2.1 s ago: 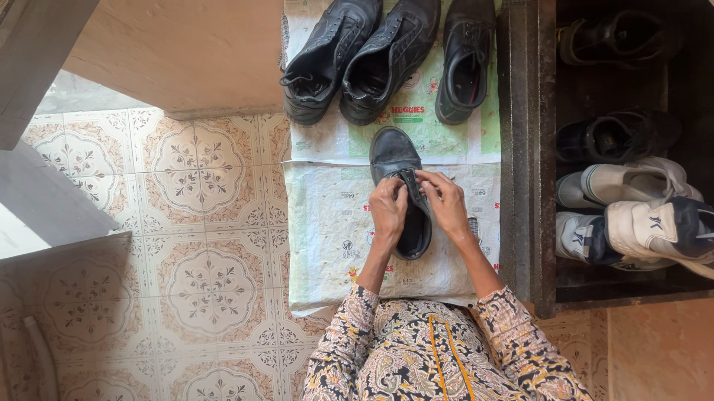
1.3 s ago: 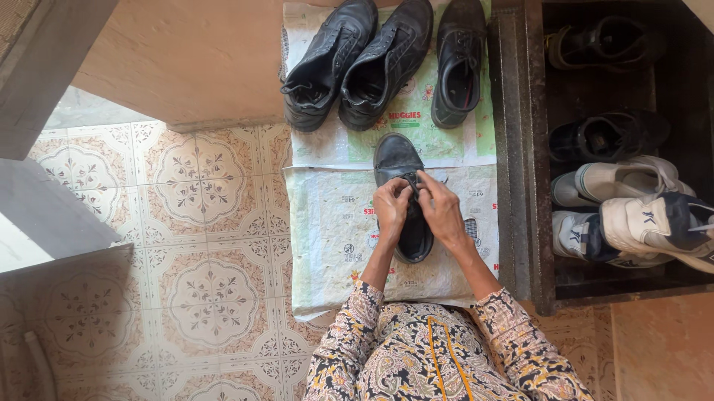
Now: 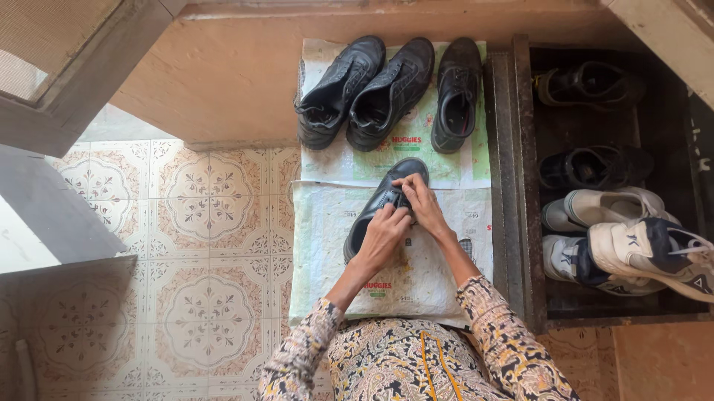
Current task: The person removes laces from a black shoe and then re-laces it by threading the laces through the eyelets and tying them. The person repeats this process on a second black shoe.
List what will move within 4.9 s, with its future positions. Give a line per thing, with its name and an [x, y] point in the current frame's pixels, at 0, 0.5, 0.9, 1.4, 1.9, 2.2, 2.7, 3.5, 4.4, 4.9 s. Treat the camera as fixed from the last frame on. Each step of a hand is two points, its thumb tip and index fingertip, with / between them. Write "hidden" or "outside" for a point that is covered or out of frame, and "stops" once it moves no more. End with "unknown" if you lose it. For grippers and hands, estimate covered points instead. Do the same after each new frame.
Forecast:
black leather shoe: [385, 206] [374, 216] [374, 213] [375, 214] [373, 214] [375, 213] [372, 213] [379, 209] stops
black shoelace: [399, 206] [403, 218] [431, 203] [388, 212] [376, 209] [377, 207] [374, 208] [369, 204] [392, 214] [393, 215]
left hand: [403, 230]/[407, 224] [391, 249]/[390, 246] [371, 247]/[369, 241] [360, 232]/[359, 227] [371, 219]/[375, 216] [379, 215]/[381, 208] [374, 216]/[377, 210] [342, 217]/[342, 202] [386, 214]/[385, 212] [389, 219]/[390, 216]
right hand: [407, 183]/[407, 185] [421, 185]/[417, 186] [540, 166]/[540, 168] [402, 198]/[398, 196] [384, 199]/[381, 195] [388, 195]/[384, 195] [377, 202]/[377, 189] [377, 217]/[379, 215] [391, 231]/[402, 214] [399, 228]/[399, 223]

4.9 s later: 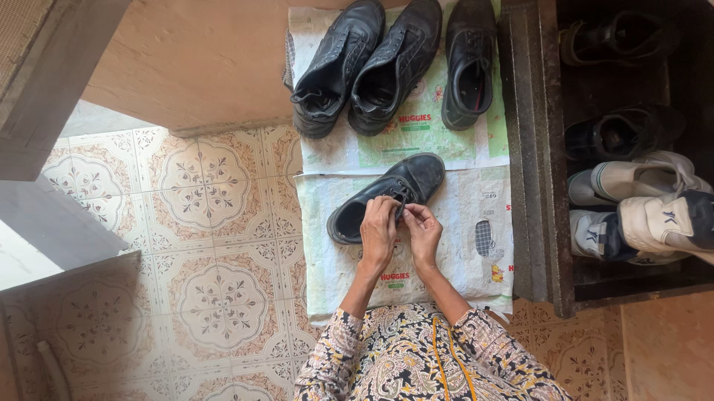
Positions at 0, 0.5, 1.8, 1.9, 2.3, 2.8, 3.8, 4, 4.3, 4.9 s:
black leather shoe: [387, 195] [391, 196] [383, 208] [380, 207] [379, 206] [380, 207] [378, 208] [377, 209] [374, 214] [412, 198]
black shoelace: [399, 200] [433, 205] [372, 214] [370, 210] [376, 207] [375, 201] [373, 202] [373, 202] [380, 189] [413, 192]
left hand: [396, 208]/[396, 203] [371, 218]/[369, 207] [325, 233]/[332, 232] [330, 224]/[338, 220] [370, 210]/[369, 204] [371, 202]/[368, 201] [369, 203]/[367, 203] [370, 202]/[364, 203] [359, 211]/[350, 203] [392, 212]/[383, 204]
right hand: [405, 211]/[406, 206] [543, 188]/[546, 186] [405, 174]/[396, 176] [390, 191]/[388, 180] [380, 198]/[376, 189] [379, 195]/[373, 188] [377, 199]/[370, 191] [377, 194]/[370, 192] [394, 157]/[391, 157] [434, 169]/[442, 147]

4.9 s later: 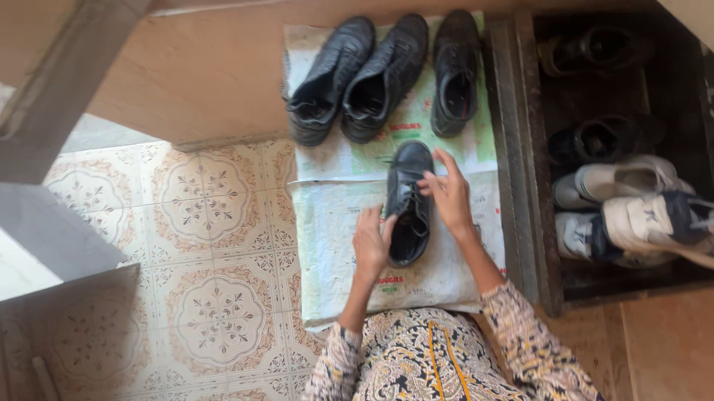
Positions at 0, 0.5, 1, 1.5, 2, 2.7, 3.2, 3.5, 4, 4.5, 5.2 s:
left hand: [391, 217]/[382, 209] [390, 196]/[392, 194] [419, 197]/[419, 198] [421, 190]/[413, 191] [416, 208]/[430, 195] [386, 214]/[383, 208] [403, 206]/[406, 201] [403, 209]/[403, 202] [403, 206]/[400, 205] [405, 208]/[405, 200] [398, 229]/[393, 217]
right hand: [429, 172]/[435, 152] [448, 211]/[442, 211] [444, 171]/[425, 169] [422, 201]/[416, 195] [426, 197]/[418, 196] [445, 211]/[434, 209] [421, 218]/[411, 200] [431, 208]/[434, 208] [406, 221]/[406, 208] [407, 209]/[407, 204] [419, 193]/[418, 190]

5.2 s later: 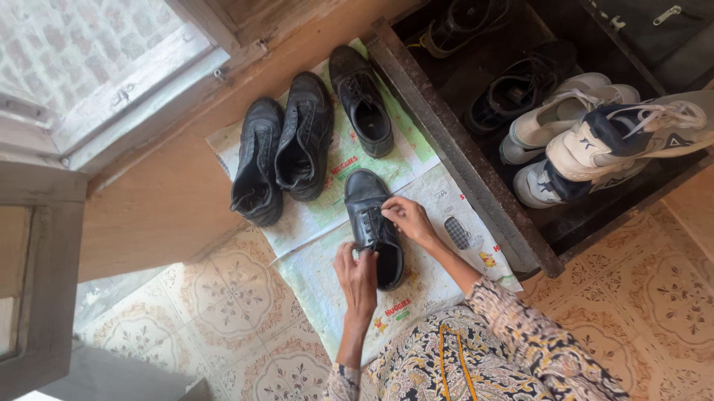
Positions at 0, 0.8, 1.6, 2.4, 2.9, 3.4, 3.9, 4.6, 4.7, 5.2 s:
black leather shoe: [374, 228] [488, 67] [478, 56] stops
black shoelace: [369, 227] [492, 53] stops
black shoe with red lining: [465, 21] [465, 21] outside [391, 99] [367, 239] [354, 263] [359, 260] stops
black shoelace: hidden hidden hidden hidden hidden hidden [370, 275] [330, 283] [332, 275] [371, 260]
left hand: [374, 259]/[365, 251] [445, 64]/[455, 46] [447, 3]/outside [336, 113]/[337, 112] [374, 282]/[366, 273] [383, 299]/[380, 290] [373, 292]/[370, 286] [225, 308]/[228, 305] [232, 300]/[236, 295] [354, 273]/[337, 254]
right hand: [383, 214]/[383, 209] [456, 196]/[471, 164] [463, 186]/[479, 162] [463, 181]/[476, 153] [386, 274]/[386, 240] [383, 276]/[374, 246] [385, 281]/[372, 267] [406, 238]/[404, 238] [406, 228]/[404, 228] [378, 247]/[369, 243]

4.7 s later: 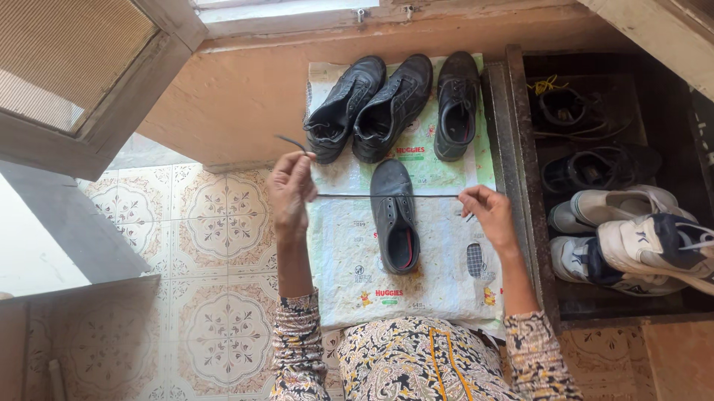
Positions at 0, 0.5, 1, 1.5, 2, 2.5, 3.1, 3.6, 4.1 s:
black shoe with red lining: [395, 216] [395, 216] [395, 216] [395, 216] [399, 206] [405, 213] [404, 213] [405, 206] [408, 201]
black shoelace: [387, 196] [427, 202] [376, 178] [365, 196] [373, 181] [368, 189] [368, 190] [377, 196] [382, 200]
left hand: [305, 162]/[310, 160] [403, 207]/[398, 184] [338, 165]/[338, 162] [430, 208]/[423, 204] [386, 163]/[384, 157] [411, 186]/[409, 184] [413, 196]/[414, 192] [404, 178]/[406, 175] [413, 231]/[415, 223]
right hand: [462, 199]/[460, 198] [442, 193]/[432, 189] [455, 197]/[447, 192] [427, 196]/[421, 188] [412, 232]/[405, 222] [406, 220]/[405, 212] [409, 209]/[409, 204] [424, 245]/[419, 250] [427, 228]/[429, 221]

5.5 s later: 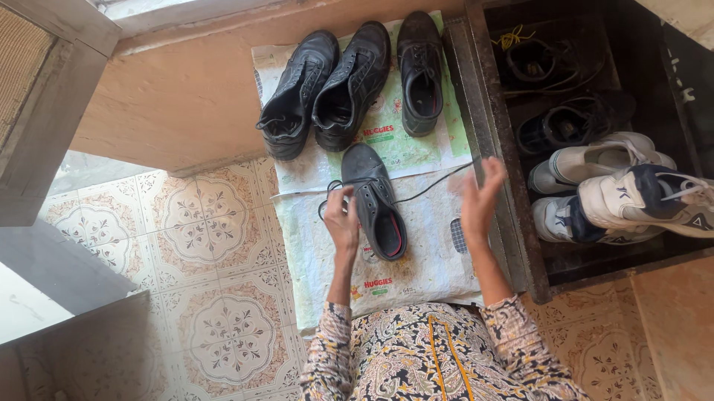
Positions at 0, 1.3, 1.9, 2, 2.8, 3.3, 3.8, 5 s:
black shoelace: [396, 200] [391, 184] [355, 173] [354, 175] [369, 184] [379, 198] [391, 205] [340, 219]
left hand: [352, 200]/[350, 189] [395, 221]/[400, 207] [297, 177]/[297, 170] [333, 188]/[339, 178] [374, 186]/[372, 175] [405, 241]/[387, 206] [373, 209]/[360, 185] [291, 275]/[294, 265]
right hand: [472, 173]/[490, 159] [441, 202]/[413, 209] [402, 230]/[395, 218] [392, 233]/[390, 216] [384, 206]/[377, 201] [388, 209]/[383, 204] [455, 234]/[454, 242] [364, 206]/[363, 180]

